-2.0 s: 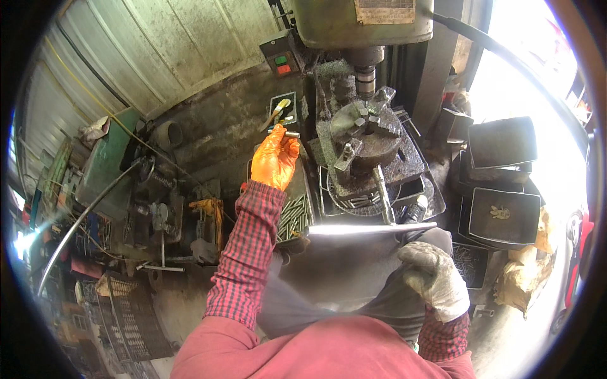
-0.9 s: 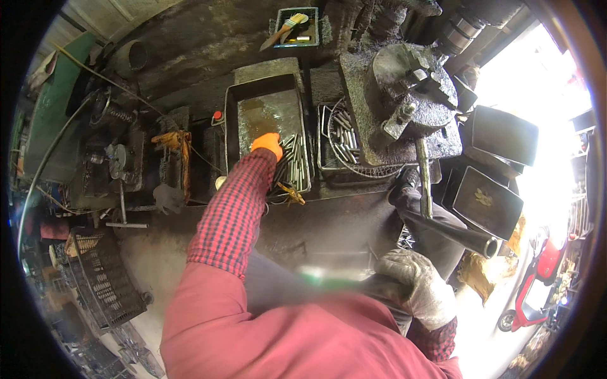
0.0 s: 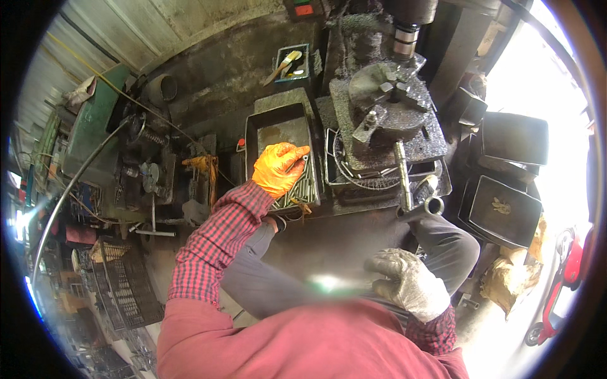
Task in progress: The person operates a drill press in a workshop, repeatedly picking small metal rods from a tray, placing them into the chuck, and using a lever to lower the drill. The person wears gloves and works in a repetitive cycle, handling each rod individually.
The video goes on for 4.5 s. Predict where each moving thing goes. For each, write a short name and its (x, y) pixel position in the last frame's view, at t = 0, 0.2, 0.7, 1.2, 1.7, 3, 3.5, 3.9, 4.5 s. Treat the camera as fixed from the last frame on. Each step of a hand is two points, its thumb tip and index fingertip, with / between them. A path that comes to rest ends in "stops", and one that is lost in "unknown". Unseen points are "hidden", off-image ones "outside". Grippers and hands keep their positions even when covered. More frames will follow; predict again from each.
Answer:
small metal rod: (304, 157) (317, 137) (386, 72) (386, 73) (390, 76) (392, 89) stops
wooden-handled brush: (282, 66) (282, 66) (282, 66) (282, 66) (282, 66) (282, 66) (281, 73) (272, 88) (342, 72)
left hand: (299, 161)/(308, 150) (312, 139)/(319, 125) (380, 66)/(380, 63) (388, 80)/(385, 76) (391, 83)/(387, 77) (277, 76)/(259, 60) (272, 74)/(270, 70) (257, 94)/(256, 88) (317, 79)/(319, 71)
right hand: (378, 287)/(373, 264) (392, 292)/(389, 271) (403, 299)/(402, 278) (408, 246)/(422, 216) (362, 253)/(367, 206) (458, 184)/(464, 204) stops

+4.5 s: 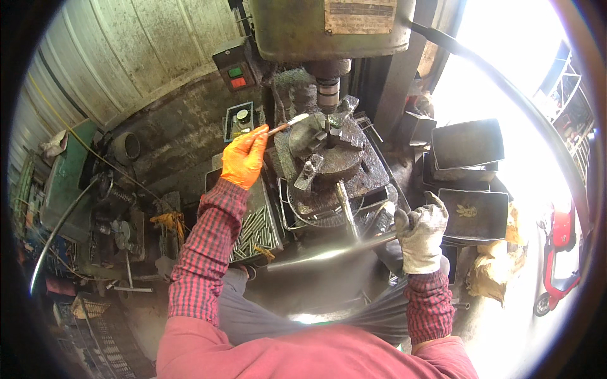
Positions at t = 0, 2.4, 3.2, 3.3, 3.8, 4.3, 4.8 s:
wooden-handled brush: (282, 127) (231, 126) stops
long drill press feed lever: (522, 99) hidden (509, 143) (508, 145) (502, 144) (493, 147) (500, 145)
left hand: (261, 137)/(262, 128) (234, 190)/(235, 180) stops

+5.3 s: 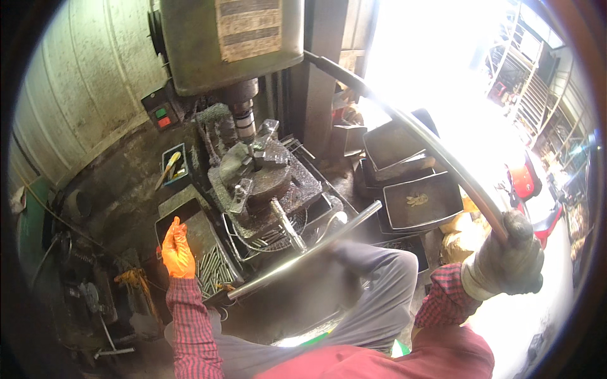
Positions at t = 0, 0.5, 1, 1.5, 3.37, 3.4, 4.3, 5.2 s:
steel T-handle chuck key: (305, 254) (305, 254) (305, 254) (305, 254) (305, 255) (304, 255) (290, 234) (304, 256)
long drill press feed lever: (424, 133) (442, 137) (428, 120) (433, 112) (462, 97) stops
left hand: (177, 229)/(175, 219) (176, 229)/(178, 223) (179, 229)/(176, 220) (179, 228)/(177, 219) (269, 285)/(266, 271) (269, 285)/(268, 272) (256, 153)/(250, 156) (237, 143)/(236, 142)
right hand: (526, 215)/(525, 230) (525, 205)/(535, 221) (536, 184)/(533, 205) (541, 175)/(545, 194) (386, 181)/(370, 188) (386, 180)/(370, 187) (282, 274)/(276, 218) (338, 280)/(327, 261)

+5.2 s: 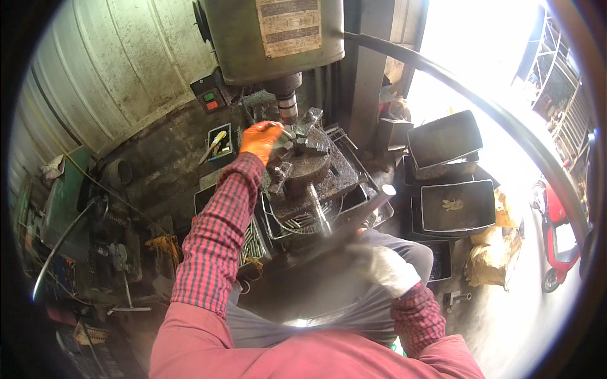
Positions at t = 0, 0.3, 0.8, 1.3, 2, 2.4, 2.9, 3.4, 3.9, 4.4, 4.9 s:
small metal rod: (285, 134) (266, 135) (287, 134) (296, 138) (297, 138) (295, 138) (295, 144) stops
wooden-handled brush: (213, 146) (213, 146) (213, 146) (213, 146) (213, 146) (213, 146) (212, 145) (211, 145) (209, 161) (273, 139) (213, 145)
steel T-handle chuck key: (331, 242) (331, 242) (331, 242) (327, 232) (332, 242) (325, 231) (334, 241) stops
left hand: (281, 127)/(281, 127) (267, 136)/(264, 134) (283, 128)/(283, 124) (296, 141)/(294, 138) (298, 140)/(296, 137) (296, 140)/(295, 137) (242, 137)/(237, 127) (202, 155)/(198, 151) (201, 166)/(198, 162) (251, 150)/(253, 143) (204, 152)/(202, 150)
right hand: (358, 270)/(351, 250) (370, 273)/(366, 253) (369, 285)/(363, 265) (319, 273)/(304, 254) (336, 249)/(344, 214) (323, 264)/(277, 225) (362, 202)/(386, 205) (371, 201)/(389, 208) stops

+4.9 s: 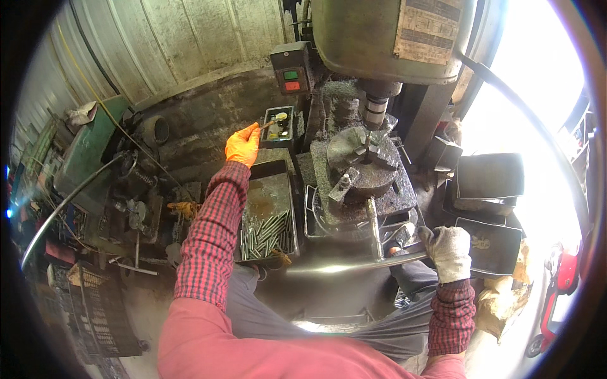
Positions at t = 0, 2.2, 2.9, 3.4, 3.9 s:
long drill press feed lever: (550, 133) hidden hidden (532, 192) (528, 221)
left hand: (257, 130)/(255, 127) (257, 191)/(249, 182) (255, 231)/(251, 223) (251, 222)/(246, 217) (233, 200)/(233, 194)

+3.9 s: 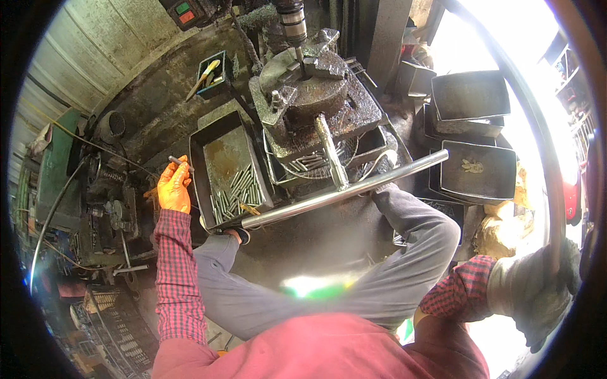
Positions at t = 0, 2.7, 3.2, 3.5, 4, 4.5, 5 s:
small metal rod: (180, 164) (207, 151) (246, 163) (284, 183) (272, 174) (246, 144) (214, 106)
steel T-handle chuck key: (343, 191) (343, 191) (343, 191) (343, 191) (344, 191) (311, 168) (328, 164)
left hand: (185, 164)/(184, 158) (205, 148)/(209, 145) (248, 172)/(251, 165) (284, 195)/(286, 186) (273, 182)/(274, 177) (279, 188)/(281, 186) (214, 110)/(215, 100)

